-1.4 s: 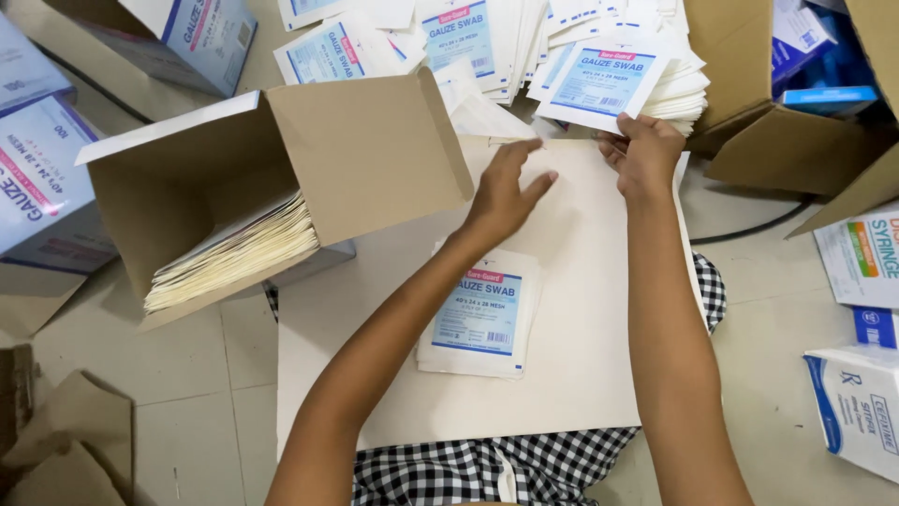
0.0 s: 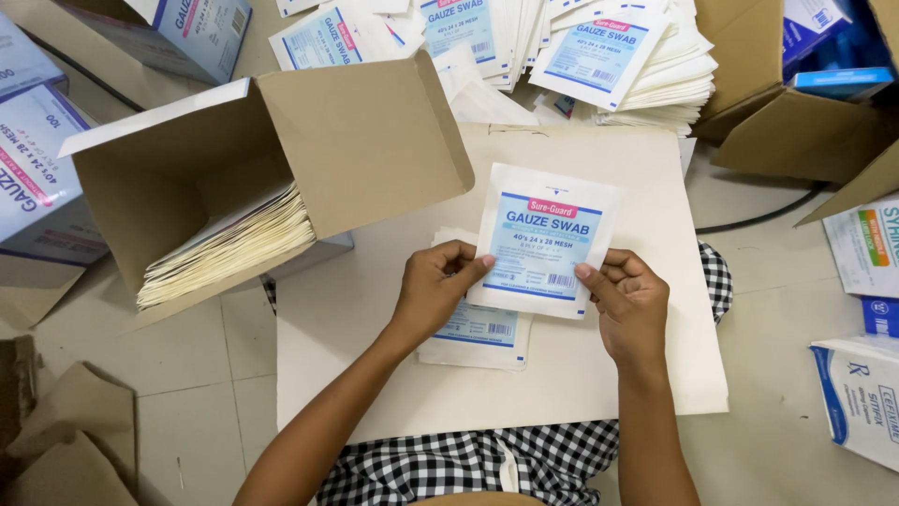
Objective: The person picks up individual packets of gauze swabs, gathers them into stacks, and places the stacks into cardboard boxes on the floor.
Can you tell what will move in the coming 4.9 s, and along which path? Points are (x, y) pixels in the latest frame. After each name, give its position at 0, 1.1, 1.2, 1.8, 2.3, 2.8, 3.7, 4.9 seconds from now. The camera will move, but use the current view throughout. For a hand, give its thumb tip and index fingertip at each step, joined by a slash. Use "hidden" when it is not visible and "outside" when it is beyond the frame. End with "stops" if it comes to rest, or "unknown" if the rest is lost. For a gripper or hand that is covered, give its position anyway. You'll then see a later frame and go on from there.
blue and white gauze swab packet: (542, 243) (468, 294) (475, 296) (493, 284) (490, 296) stops
blue and white gauze swab packet: (597, 55) (597, 55) (597, 55) (600, 61) (572, 144) (538, 236) (508, 276) (524, 261)
left hand: (491, 261)/(488, 270) (446, 294)/(433, 296) (475, 283)/(465, 273) (499, 286)/(493, 246) (495, 276)/(489, 219) (497, 249)/(494, 244) (464, 279)/(456, 277) (527, 267)/(518, 243)
right hand: (582, 267)/(587, 254) (581, 199)/(591, 198) (607, 131)/(622, 131) (625, 96)/(630, 97) (623, 199)/(634, 210) (579, 279)/(592, 246) (550, 306)/(564, 282) (616, 82)/(634, 85)

